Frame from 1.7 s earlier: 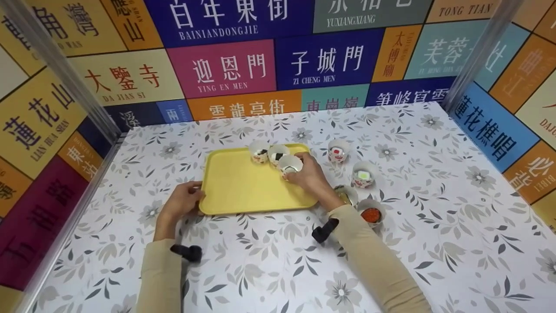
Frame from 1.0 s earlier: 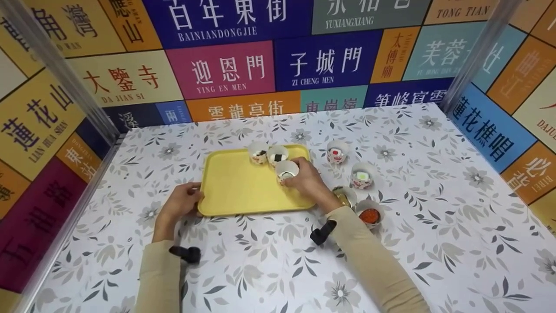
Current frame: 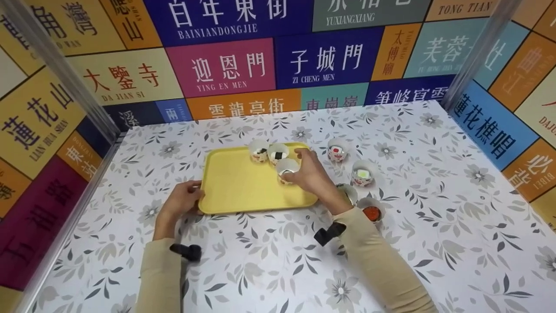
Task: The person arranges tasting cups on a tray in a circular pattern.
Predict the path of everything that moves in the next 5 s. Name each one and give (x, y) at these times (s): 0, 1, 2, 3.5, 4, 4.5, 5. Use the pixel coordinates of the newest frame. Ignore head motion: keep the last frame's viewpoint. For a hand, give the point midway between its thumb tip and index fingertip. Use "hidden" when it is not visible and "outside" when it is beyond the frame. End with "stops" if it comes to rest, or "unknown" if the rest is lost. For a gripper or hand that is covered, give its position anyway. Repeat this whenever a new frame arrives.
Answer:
right hand: (294, 159) (335, 165) (370, 190) (374, 210) (374, 210) (375, 206) (372, 202)

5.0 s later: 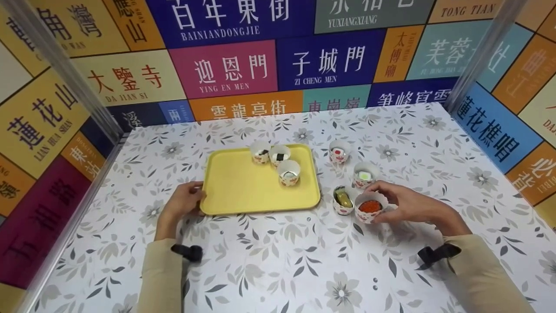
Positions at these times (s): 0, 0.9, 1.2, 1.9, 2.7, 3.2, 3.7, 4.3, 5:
paper cup with red roe sushi: (370, 208) (348, 199) (328, 195) (294, 189) (274, 193) (274, 189) stops
right hand: (373, 204) (349, 195) (331, 192) (299, 186) (281, 190) (285, 186) (289, 181) (295, 180) (327, 179)

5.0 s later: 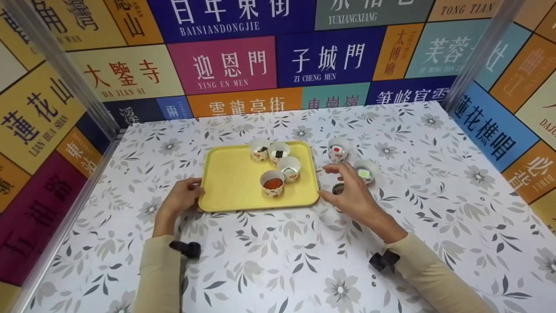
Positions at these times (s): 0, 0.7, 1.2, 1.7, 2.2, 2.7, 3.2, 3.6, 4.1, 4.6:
paper cup with olive-yellow sushi: (342, 195) (342, 195) (342, 195) (344, 197) (344, 196) (341, 196) (327, 198) (310, 195) (288, 196) (262, 192)
right hand: (326, 177) (335, 183) (337, 187) (342, 188) (345, 192) (342, 192) (328, 194) (312, 191) (287, 191) (263, 189)

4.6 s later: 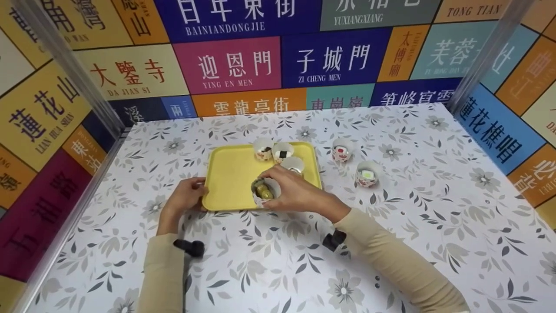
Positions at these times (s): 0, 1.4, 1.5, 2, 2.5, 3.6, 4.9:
paper cup with olive-yellow sushi: (266, 192) (251, 177) stops
right hand: (267, 189) (256, 174) (257, 173) (258, 175) (259, 168) (300, 164) (364, 156)

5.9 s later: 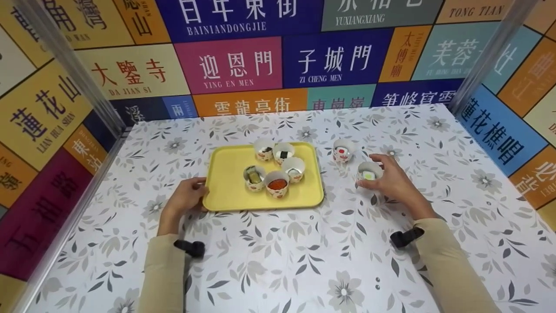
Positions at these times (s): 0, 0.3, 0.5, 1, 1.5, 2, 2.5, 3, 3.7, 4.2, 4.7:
paper cup with pale green sushi: (369, 175) (369, 175) (370, 175) (369, 175) (368, 173) (362, 172) (354, 170) (339, 162) (312, 154) (289, 153) (270, 147)
right hand: (369, 164) (370, 165) (369, 167) (370, 167) (369, 165) (362, 163) (356, 163) (341, 156) (313, 147) (291, 146) (271, 142)

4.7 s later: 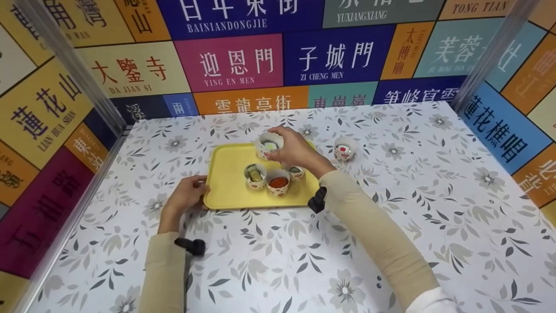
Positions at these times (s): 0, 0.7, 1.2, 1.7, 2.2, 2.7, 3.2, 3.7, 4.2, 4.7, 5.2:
paper cup with pale green sushi: (271, 145) (253, 146) (249, 148) (244, 153) (243, 157) (241, 160) (240, 165) stops
right hand: (272, 140) (255, 139) (253, 141) (249, 147) (249, 152) (249, 155) (248, 166) (253, 149) (271, 143) (290, 140) (318, 134)

